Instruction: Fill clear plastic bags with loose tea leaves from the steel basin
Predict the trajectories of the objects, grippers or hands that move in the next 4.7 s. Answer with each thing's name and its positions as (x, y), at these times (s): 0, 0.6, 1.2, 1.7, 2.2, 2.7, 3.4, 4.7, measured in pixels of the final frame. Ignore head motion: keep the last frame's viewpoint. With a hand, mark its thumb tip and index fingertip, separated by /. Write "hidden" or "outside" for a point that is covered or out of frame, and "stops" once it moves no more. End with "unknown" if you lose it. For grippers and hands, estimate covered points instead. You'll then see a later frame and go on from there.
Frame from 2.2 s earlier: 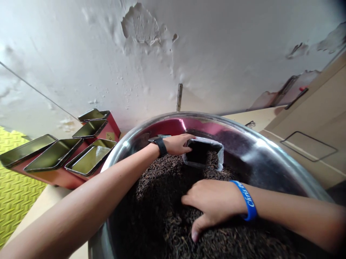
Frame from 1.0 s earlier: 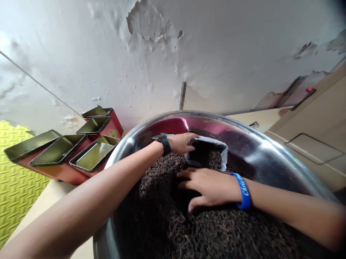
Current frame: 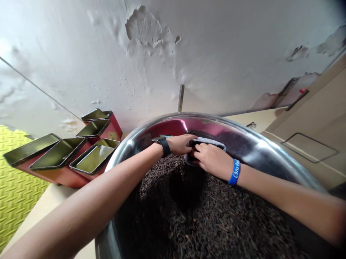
red metal tea tin: (192, 162) (191, 162) (191, 160) (191, 161) (203, 166) (201, 167) (191, 161) (199, 154)
clear plastic bag: (210, 144) (208, 146) (208, 145) (208, 145) (208, 152) (207, 153) (208, 147) (202, 139)
left hand: (192, 149)/(198, 138) (193, 150)/(198, 138) (193, 149)/(198, 138) (193, 149)/(198, 138) (194, 149)/(198, 138) (193, 149)/(198, 138) (193, 149)/(198, 138) (187, 133)/(181, 137)
right hand: (195, 161)/(195, 157) (196, 162)/(199, 164) (196, 160)/(197, 163) (198, 160)/(195, 159) (188, 232)/(171, 184) (196, 244)/(191, 214) (198, 165)/(198, 166) (222, 127)/(216, 126)

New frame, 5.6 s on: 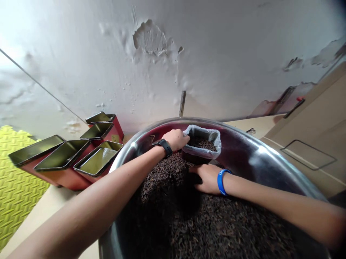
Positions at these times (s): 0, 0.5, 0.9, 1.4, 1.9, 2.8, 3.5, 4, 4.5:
red metal tea tin: (199, 156) (196, 157) (198, 157) (202, 151) (201, 154) (200, 153) (177, 161) stops
clear plastic bag: (202, 142) (200, 148) (201, 145) (203, 141) (203, 141) (201, 139) (200, 131) (204, 140) (205, 143)
left hand: (188, 137)/(182, 141) (189, 138)/(182, 144) (189, 138)/(183, 145) (189, 138)/(183, 145) (188, 139)/(183, 146) (189, 136)/(185, 138) (186, 113)/(183, 115) (206, 156)/(212, 144) (204, 140)/(210, 144)
right hand: (195, 186)/(190, 175) (194, 141)/(189, 132) (205, 135)/(200, 138) (190, 170)/(183, 168) (181, 207)/(176, 185) (207, 129)/(211, 134) (218, 122)/(216, 119) (206, 132)/(204, 131) (215, 122)/(209, 121)

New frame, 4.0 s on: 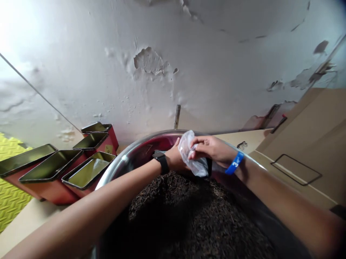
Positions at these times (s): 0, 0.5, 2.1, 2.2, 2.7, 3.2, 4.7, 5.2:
red metal tea tin: (199, 173) (199, 173) (199, 173) (199, 173) (199, 173) (184, 165) (183, 167) (180, 164)
clear plastic bag: (193, 154) (195, 157) (174, 164) (175, 166) (181, 158) hidden hidden hidden
black tin lid: hidden hidden hidden hidden (186, 123) (188, 148) (184, 150) (183, 151)
left hand: (195, 170)/(202, 157) (194, 154)/(200, 158) (172, 152)/(175, 150) (173, 151)/(174, 151) (177, 147)/(174, 147) (172, 140)/(174, 139) (179, 142)/(180, 145) (178, 142)/(180, 144)
right hand: (194, 147)/(192, 146) (201, 138)/(197, 137) unknown

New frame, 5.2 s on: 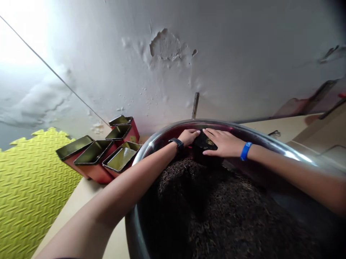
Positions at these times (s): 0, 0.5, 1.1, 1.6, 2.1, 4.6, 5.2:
red metal tea tin: (204, 154) (212, 158) (208, 154) (211, 154) (210, 155) (323, 159) (323, 159)
black tin lid: (205, 141) (207, 140) (202, 140) (210, 139) (204, 136) (335, 149) (335, 149)
red metal tea tin: (121, 161) (121, 161) (121, 161) (121, 161) (121, 161) (114, 120) (213, 139)
left hand: (200, 132)/(200, 133) (200, 131)/(202, 129) (196, 131)/(198, 132) (197, 131)/(198, 134) (197, 132)/(199, 132) (78, 129)/(85, 112) (206, 126)/(212, 123)
right hand: (204, 150)/(203, 129) (206, 151)/(203, 129) (207, 153)/(200, 130) (211, 100)/(213, 104) (199, 138)/(197, 132) (120, 95)/(121, 86) (231, 126)/(227, 125)

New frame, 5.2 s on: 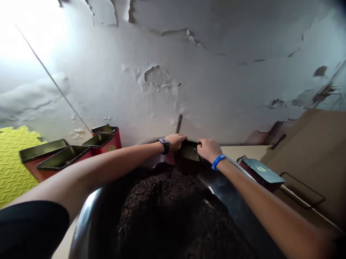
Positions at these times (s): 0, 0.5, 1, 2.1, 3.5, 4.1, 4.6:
red metal tea tin: (188, 156) (187, 165) (178, 168) (176, 169) (175, 164) (174, 164) (173, 167)
clear plastic bag: (98, 162) (98, 162) (98, 162) (98, 162) (98, 162) (178, 164) (182, 155)
black tin lid: hidden (189, 153) (177, 156) (179, 157) (186, 133) (195, 177) (195, 177)
left hand: (181, 144)/(187, 142) (179, 151)/(184, 153) (167, 156)/(172, 157) (177, 158)/(174, 160) (168, 155)/(176, 155) (179, 155)/(176, 156) (180, 161)/(177, 158)
right hand: (201, 146)/(199, 145) (198, 158)/(190, 157) unknown

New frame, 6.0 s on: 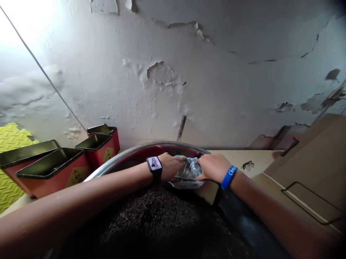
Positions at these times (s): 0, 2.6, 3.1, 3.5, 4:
red metal tea tin: (181, 183) (169, 171) (170, 179) (171, 187) (171, 168)
clear plastic bag: (187, 172) (184, 170) (188, 182) (191, 190) (184, 164)
left hand: (177, 181)/(184, 167) (170, 167)/(172, 167) (184, 160)/(185, 159) (181, 186)/(190, 169) (175, 157)/(175, 160)
right hand: (198, 178)/(203, 168) (183, 161)/(181, 164) unknown

